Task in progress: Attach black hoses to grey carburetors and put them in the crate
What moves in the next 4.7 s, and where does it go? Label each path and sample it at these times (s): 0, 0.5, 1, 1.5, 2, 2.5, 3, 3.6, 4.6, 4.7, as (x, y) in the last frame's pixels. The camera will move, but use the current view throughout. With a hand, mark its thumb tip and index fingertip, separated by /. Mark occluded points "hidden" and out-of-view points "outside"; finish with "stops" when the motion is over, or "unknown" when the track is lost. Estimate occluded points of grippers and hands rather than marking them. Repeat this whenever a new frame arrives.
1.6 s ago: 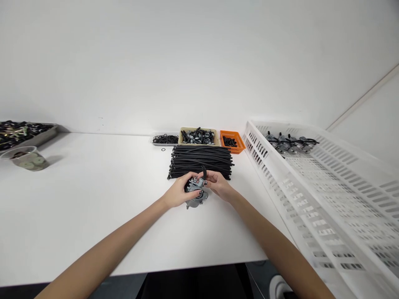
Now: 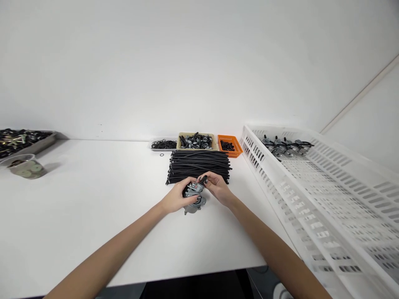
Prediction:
grey carburetor: (194, 199) (193, 199) (190, 190) (143, 153) (94, 103) (98, 117) (160, 137) (165, 140) stops
metal cap with black elbow: (202, 182) (200, 182) (190, 166) (127, 131) (27, 48) (29, 36) (150, 94) (157, 99) (164, 103) (164, 104)
long black hose: hidden hidden hidden (198, 163) (210, 151) (342, 128) (245, 143) (236, 159) (249, 185) (242, 198)
left hand: (198, 196)/(199, 184) (196, 196)/(198, 178) (183, 186)/(198, 184) (128, 146)/(147, 142) (26, 83)/(86, 82) (14, 87)/(100, 89) (129, 115)/(157, 116) (139, 120)/(160, 121) (144, 126)/(157, 128) (142, 126)/(159, 130)
right hand: (203, 182)/(200, 180) (197, 189)/(195, 184) (199, 162)/(194, 159) (190, 165)/(188, 164) (198, 151)/(193, 149) (245, 120)/(249, 124) (218, 134)/(222, 140) (195, 151)/(197, 155) (192, 154)/(194, 160) (191, 158)/(192, 164)

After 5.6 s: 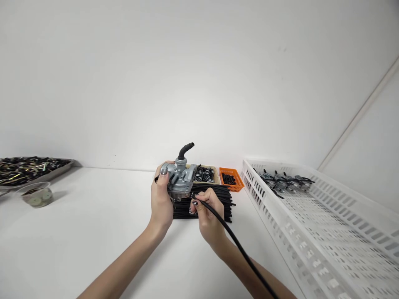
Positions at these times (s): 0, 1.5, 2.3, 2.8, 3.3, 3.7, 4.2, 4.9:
grey carburetor: (180, 181) (187, 183) (189, 184) (194, 194) (197, 200) (191, 182) (183, 176) (188, 178)
metal cap with black elbow: (183, 154) (191, 152) (193, 152) (203, 158) (210, 164) (194, 149) (188, 148) (192, 152)
long black hose: (236, 239) (211, 164) (201, 161) (184, 156) (173, 182) (191, 187) (192, 178) (194, 179)
left hand: (167, 169)/(176, 166) (175, 166)/(182, 169) (177, 165)/(192, 164) (179, 165)/(198, 180) (190, 175)/(203, 182) (189, 172)/(190, 165) (188, 170)/(176, 159) (189, 170)/(180, 162)
right hand: (197, 196)/(199, 202) (200, 192)/(207, 177) (199, 197)/(202, 174) (199, 217)/(206, 167) (207, 229)/(215, 161) (209, 187)/(216, 164) (210, 191)/(203, 192) (204, 188)/(209, 192)

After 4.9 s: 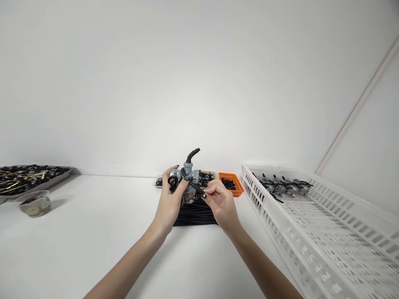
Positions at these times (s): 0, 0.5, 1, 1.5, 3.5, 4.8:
grey carburetor: (186, 184) (189, 186) (193, 189) (196, 191) (278, 190) (278, 195)
metal cap with black elbow: (190, 158) (193, 160) (198, 162) (203, 163) hidden hidden
left hand: (187, 176)/(179, 167) (190, 177)/(183, 169) (194, 180)/(188, 172) (196, 182)/(191, 170) (172, 169)/(175, 164) (147, 174)/(158, 165)
right hand: (202, 193)/(207, 196) (202, 194)/(203, 174) (203, 191)/(200, 176) (191, 212)/(205, 175) (282, 194)/(281, 180) (204, 178)/(203, 176)

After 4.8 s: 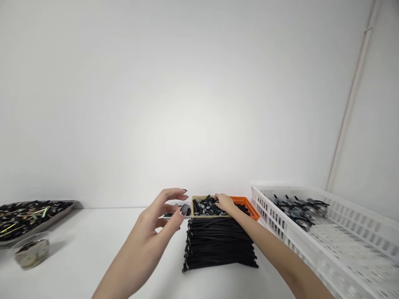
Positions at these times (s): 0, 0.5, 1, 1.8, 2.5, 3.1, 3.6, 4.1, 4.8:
metal cap with black elbow: hidden (216, 194) (227, 207) (227, 211) (232, 213) (233, 211) (228, 216) (234, 212) (230, 210)
left hand: (182, 204)/(185, 194) (197, 208)/(200, 202) (215, 210)/(216, 206) (213, 211)/(216, 213) (220, 202)/(210, 228) (232, 216)/(226, 240) (214, 200)/(209, 212) (225, 208)/(214, 214) (223, 206)/(210, 224)
right hand: (217, 203)/(215, 201) (220, 195)/(216, 191) (235, 207)/(230, 203) (237, 217)/(229, 206) (240, 216)/(235, 210) (238, 211)/(230, 204) (237, 217)/(226, 215) (242, 213)/(235, 209) (237, 214)/(231, 207)

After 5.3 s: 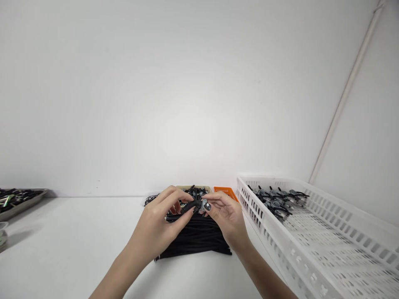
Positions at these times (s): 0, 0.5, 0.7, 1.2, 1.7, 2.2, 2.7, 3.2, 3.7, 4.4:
metal cap with black elbow: (197, 205) (196, 207) (196, 209) (194, 205) (192, 210) (194, 213) (193, 212) (195, 214) (194, 214) (191, 214)
left hand: (188, 207)/(192, 204) (191, 207)/(194, 206) (190, 204)/(192, 204) (189, 203)/(187, 207) (189, 206)/(185, 216) (190, 209)/(194, 207) (189, 209)/(194, 208) (190, 210)/(195, 210) (190, 210)/(195, 208) (186, 208)/(192, 203)
right hand: (205, 205)/(203, 199) (206, 202)/(200, 199) (203, 205)/(197, 200) (201, 207)/(198, 199) (203, 209)/(199, 205) (203, 211)/(203, 210) (204, 212)/(201, 208) (204, 211)/(200, 214) (204, 209)/(199, 212) (198, 213)/(194, 199)

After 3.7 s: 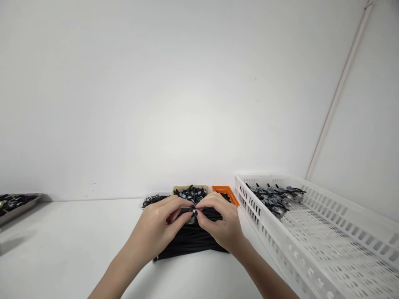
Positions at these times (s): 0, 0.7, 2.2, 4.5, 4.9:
metal cap with black elbow: (191, 214) (188, 215) (189, 218) (207, 250) (209, 243)
left hand: (188, 211)/(192, 208) (183, 209)/(189, 204) (183, 212)/(186, 220) unknown
right hand: (201, 210)/(196, 212) (195, 213)/(191, 200) (191, 220)/(186, 212) (205, 253)/(203, 249) (210, 242)/(208, 235)

